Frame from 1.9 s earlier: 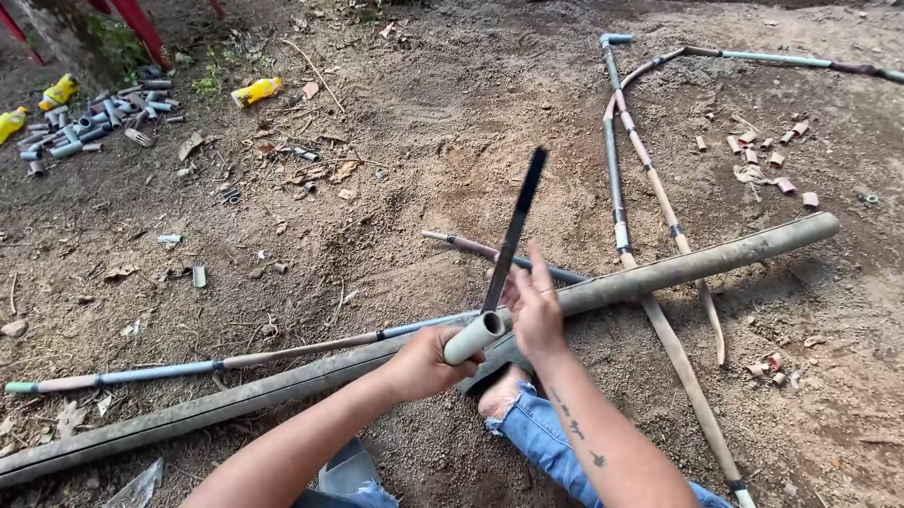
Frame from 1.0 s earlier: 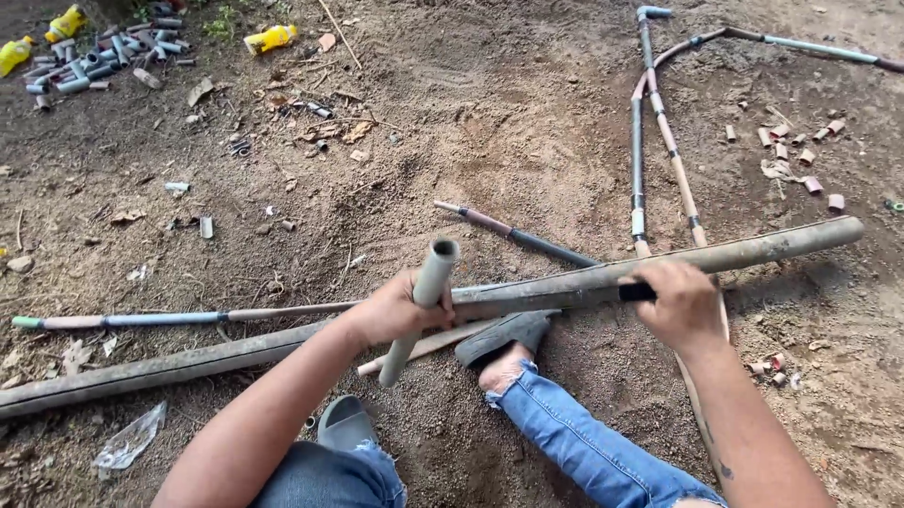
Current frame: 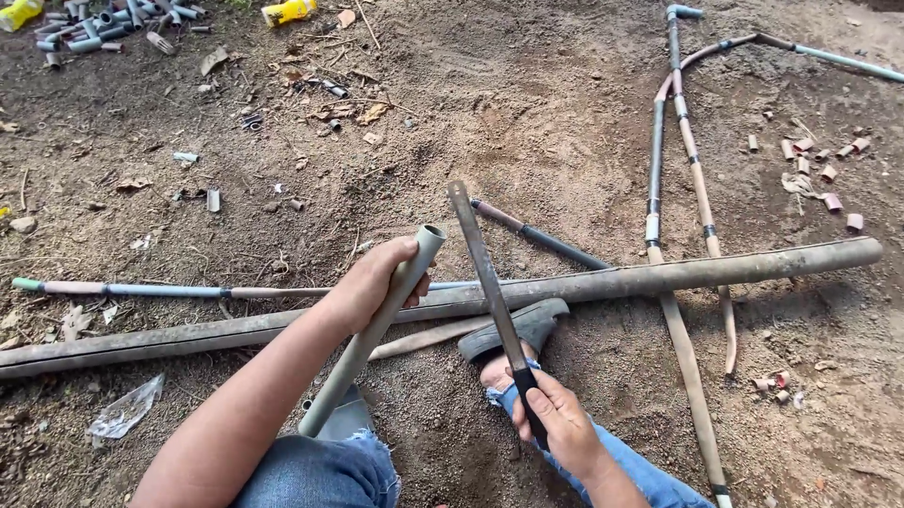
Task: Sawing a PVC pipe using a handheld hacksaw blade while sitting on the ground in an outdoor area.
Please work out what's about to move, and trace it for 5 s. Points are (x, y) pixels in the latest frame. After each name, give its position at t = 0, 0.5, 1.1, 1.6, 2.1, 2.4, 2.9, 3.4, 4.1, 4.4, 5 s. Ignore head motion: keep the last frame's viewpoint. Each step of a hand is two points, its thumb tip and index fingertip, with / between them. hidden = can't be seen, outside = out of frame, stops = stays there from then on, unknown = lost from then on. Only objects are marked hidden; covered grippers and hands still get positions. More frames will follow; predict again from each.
short grey PVC pipe: (370, 333) (407, 267) (356, 339) (357, 350) (338, 350) (329, 346) (397, 286) (410, 294) (407, 299) (401, 288) (418, 315)
hacksaw blade with black taped handle: (499, 310) (472, 318) (475, 312) (460, 325) (443, 330) (438, 328) (446, 324) (452, 324) (446, 324) (446, 324) (441, 317)
left hand: (409, 243)/(426, 268) (423, 260)/(425, 277) (405, 252)/(421, 265) (412, 284)/(439, 268) (415, 311)/(408, 289) (388, 297)/(395, 281) (405, 312)/(400, 294) (413, 322)/(406, 303) (405, 326)/(405, 307) (406, 317)/(399, 297) (414, 346)/(416, 319)
right hand: (529, 392)/(507, 370) (516, 417)/(504, 380) (524, 418)/(514, 378) (512, 422)/(504, 381) (494, 418)/(481, 378) (488, 421)/(478, 380) (491, 420)/(481, 376) (494, 414)/(485, 371) (492, 416)/(482, 376) (495, 416)/(483, 372) (482, 405)/(473, 355)

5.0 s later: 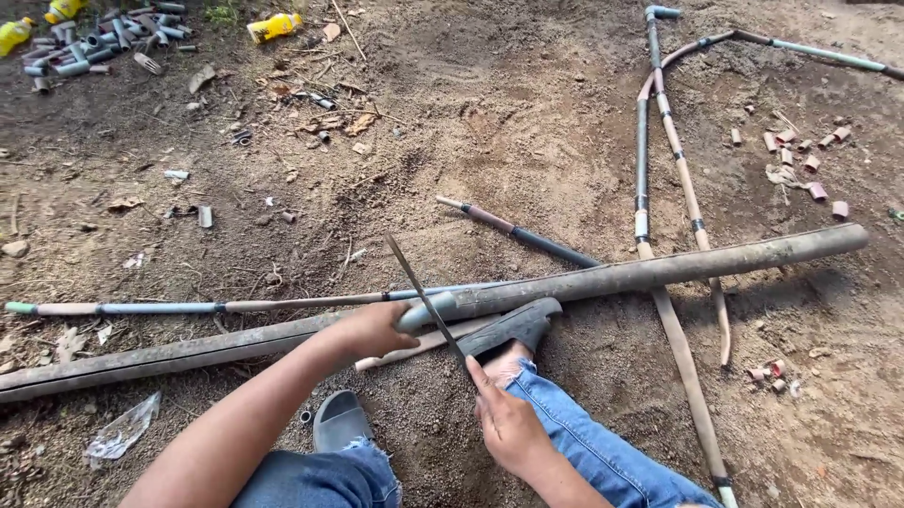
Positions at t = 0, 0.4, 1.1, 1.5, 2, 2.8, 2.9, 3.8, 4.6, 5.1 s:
short grey PVC pipe: (415, 317) (409, 315) (413, 324) (407, 323) (403, 315) (398, 291) (386, 286) (388, 277) (322, 351) (337, 355)
left hand: (413, 348)/(414, 322) (407, 345)/(407, 322) (410, 354)/(414, 331) (404, 352)/(413, 319) (391, 342)/(398, 322) (389, 319)/(395, 301) (391, 307)/(385, 297) (392, 274)/(382, 300) (411, 310)/(397, 329) (426, 314)/(411, 332)
right hand: (482, 404)/(471, 355) (481, 411)/(477, 365) (484, 423)/(478, 377) (478, 418)/(471, 369) (470, 423)/(473, 370) (474, 411)/(479, 357) (484, 407)/(485, 359) (486, 406)/(475, 387) (479, 407)/(467, 377) (486, 406)/(474, 376)

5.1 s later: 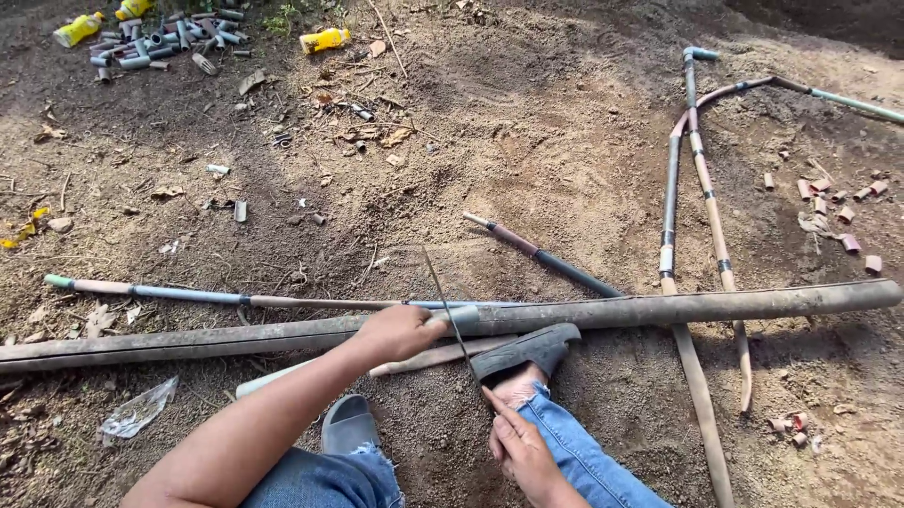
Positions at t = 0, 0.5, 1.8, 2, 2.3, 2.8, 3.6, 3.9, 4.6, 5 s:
short grey PVC pipe: (353, 353) (427, 315) (421, 321) (420, 320) (412, 306) (407, 312) (327, 362) (424, 314) (443, 307) (452, 309)
hacksaw blade with black taped handle: (458, 334) (448, 344) (439, 353) (439, 353) (433, 351) (431, 351) (451, 340) (460, 357) (467, 352) (478, 355)
left hand: (444, 321)/(427, 337) (432, 316)/(420, 332) (423, 323)/(407, 345) (425, 323)/(413, 336) (417, 309)/(400, 340) (414, 315)/(405, 333) (430, 328)/(411, 340) (434, 310)/(402, 341) (453, 305)/(429, 331) (478, 309)/(431, 335)
right hand: (495, 418)/(484, 387) (493, 437)/(480, 408) (472, 419)/(459, 388) (474, 423)/(461, 392) (470, 427)/(456, 396) (467, 424)/(453, 394) (489, 422)/(476, 395) (499, 435)/(486, 408) (495, 429)/(486, 398) (512, 442)/(500, 413)

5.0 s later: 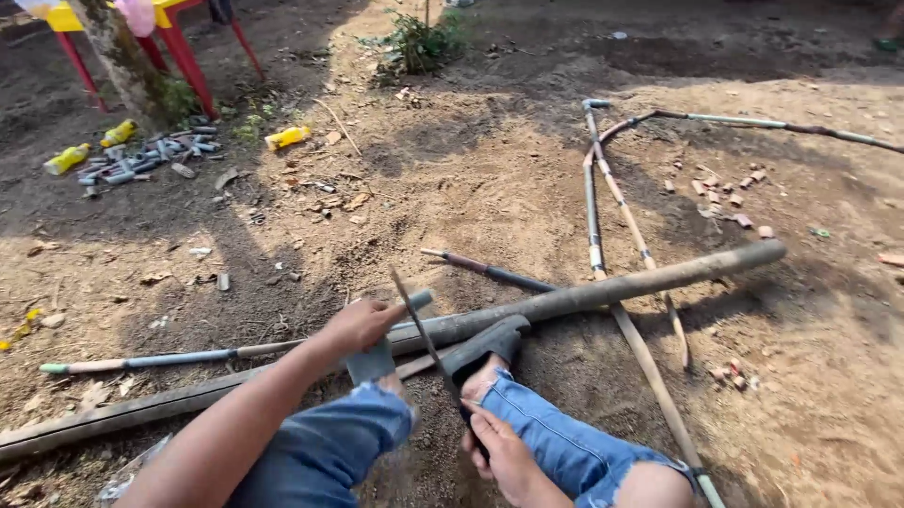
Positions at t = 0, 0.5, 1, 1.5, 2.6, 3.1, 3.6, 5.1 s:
short grey PVC pipe: (398, 308) (436, 301) (373, 383) (368, 401) (380, 390) (381, 396) (378, 397) (383, 403)
hacksaw blade with black taped handle: (434, 353) (470, 352) (469, 377) (461, 381) (465, 379) (460, 370) (458, 364) (464, 384)
left hand: (418, 301)/(385, 335) (440, 305)/(423, 317) (445, 356)/(426, 363) (433, 373)/(420, 367) (435, 377)/(432, 367) (432, 378)/(432, 371) (432, 378)/(432, 378) (434, 388)/(434, 387)
right hand: (476, 418)/(464, 401) (507, 444)/(495, 421) (511, 469)/(502, 421) (512, 465)/(493, 418) (503, 451)/(490, 408) (485, 450)/(483, 399) (476, 450)/(480, 392) (481, 467)/(486, 406)

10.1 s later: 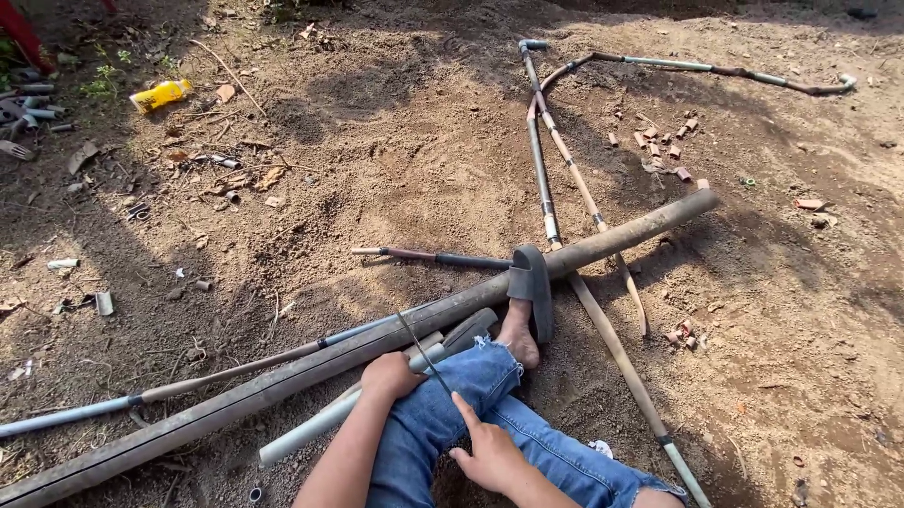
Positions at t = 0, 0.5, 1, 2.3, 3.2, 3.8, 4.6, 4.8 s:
hacksaw blade with black taped handle: (432, 367) (432, 369) (431, 369) (439, 372) (440, 374) (440, 378) (443, 383) (439, 373)
right hand: (458, 453)/(458, 391) (458, 453)/(458, 391) (458, 450)/(458, 389) (472, 463)/(470, 401) (471, 464)/(470, 403) (469, 468)/(468, 406) (471, 476)/(471, 410) (471, 459)/(468, 398)

